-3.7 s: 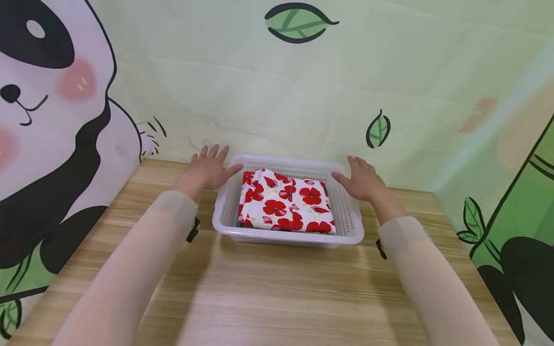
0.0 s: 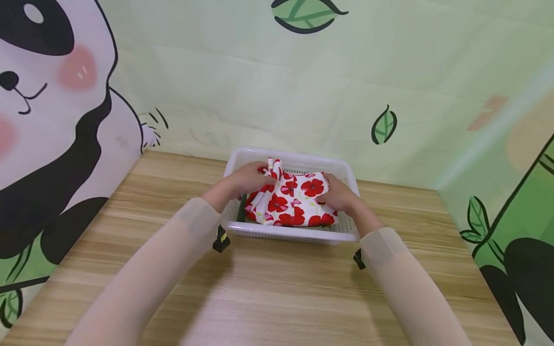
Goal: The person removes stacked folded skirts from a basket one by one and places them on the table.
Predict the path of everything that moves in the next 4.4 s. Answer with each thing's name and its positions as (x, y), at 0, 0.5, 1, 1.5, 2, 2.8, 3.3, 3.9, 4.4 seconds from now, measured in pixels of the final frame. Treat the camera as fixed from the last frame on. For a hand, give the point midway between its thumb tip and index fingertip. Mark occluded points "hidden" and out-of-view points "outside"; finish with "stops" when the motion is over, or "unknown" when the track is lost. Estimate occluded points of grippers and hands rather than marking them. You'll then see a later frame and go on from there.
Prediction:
folded white skirt with red flowers: (291, 197) (289, 197) (291, 195) (292, 186) (288, 182) (269, 177) (255, 173) (239, 174) (228, 175)
left hand: (271, 174) (261, 179) (261, 182) (263, 167) (263, 171) (243, 164) (229, 161) (214, 161) (202, 161)
right hand: (312, 185) (312, 188) (312, 183) (313, 177) (311, 173) (294, 167) (282, 165) (268, 167) (256, 168)

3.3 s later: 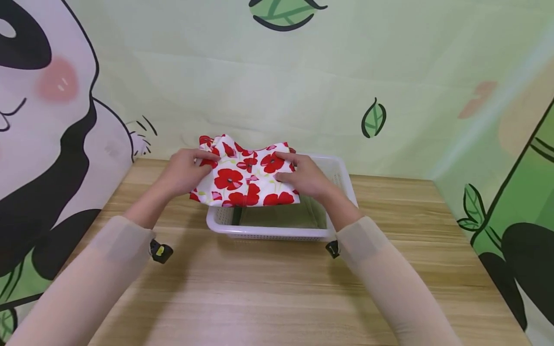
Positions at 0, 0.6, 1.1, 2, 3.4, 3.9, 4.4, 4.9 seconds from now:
folded white skirt with red flowers: (245, 175) (229, 177) (218, 179) (202, 180) (186, 184) (181, 187) (175, 189) (169, 192)
left hand: (218, 164) (203, 166) (191, 166) (178, 165) (166, 169) (162, 171) (156, 175) (150, 177)
right hand: (272, 165) (258, 168) (246, 170) (233, 175) (217, 184) (213, 186) (207, 188) (200, 190)

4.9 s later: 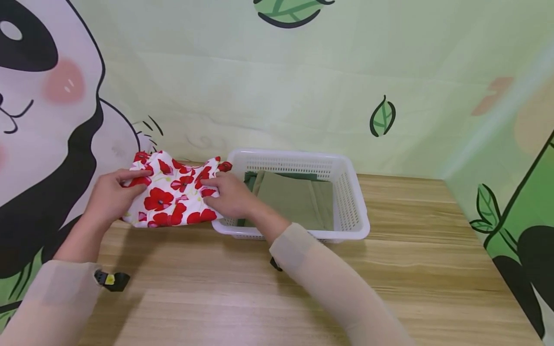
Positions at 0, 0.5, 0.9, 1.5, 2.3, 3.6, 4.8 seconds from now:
folded white skirt with red flowers: (175, 192) (173, 196) (172, 200) (172, 208) (172, 214) stops
left hand: (156, 177) (156, 181) (156, 186) (154, 193) (155, 199) (148, 200) (164, 188)
right hand: (205, 190) (204, 194) (202, 197) (202, 206) (204, 211) (204, 208) (199, 196)

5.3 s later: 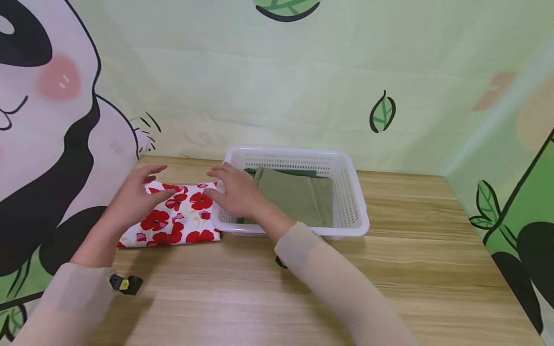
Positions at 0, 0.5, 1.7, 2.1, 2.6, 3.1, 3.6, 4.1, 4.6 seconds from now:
left hand: (177, 177) (190, 173) (234, 172) (246, 174) (258, 177) (263, 179) (260, 182) (258, 187) (261, 196)
right hand: (209, 181) (221, 177) (253, 174) (265, 175) (282, 177) (300, 176) (317, 183) (315, 185) (309, 199)

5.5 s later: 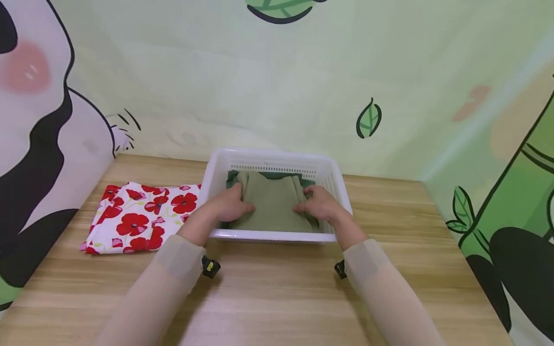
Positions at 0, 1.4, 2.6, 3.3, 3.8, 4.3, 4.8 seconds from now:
folded olive green skirt: (274, 204) (274, 192) (276, 187) (274, 193) (274, 198) (274, 205) (274, 212)
left hand: (248, 195) (248, 175) (249, 169) (245, 177) (242, 179) (240, 183) (238, 189)
right hand: (294, 197) (297, 178) (298, 171) (298, 175) (298, 180) (301, 186) (302, 192)

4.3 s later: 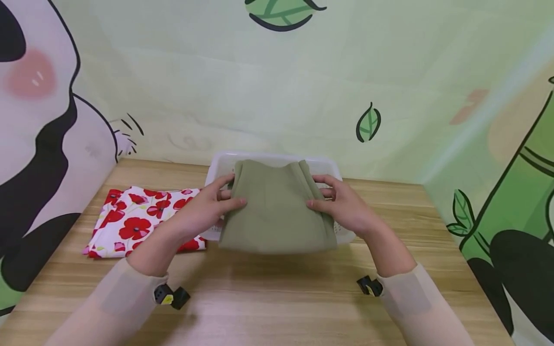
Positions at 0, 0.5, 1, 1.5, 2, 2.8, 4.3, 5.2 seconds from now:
folded olive green skirt: (276, 208) (276, 215) (276, 229) (275, 244) (277, 258) (277, 274) (274, 299) (274, 300)
left hand: (242, 186) (240, 192) (237, 204) (236, 216) (237, 228) (237, 240) (242, 264) (235, 264)
right hand: (302, 189) (304, 195) (305, 208) (303, 220) (307, 232) (310, 246) (304, 290) (305, 270)

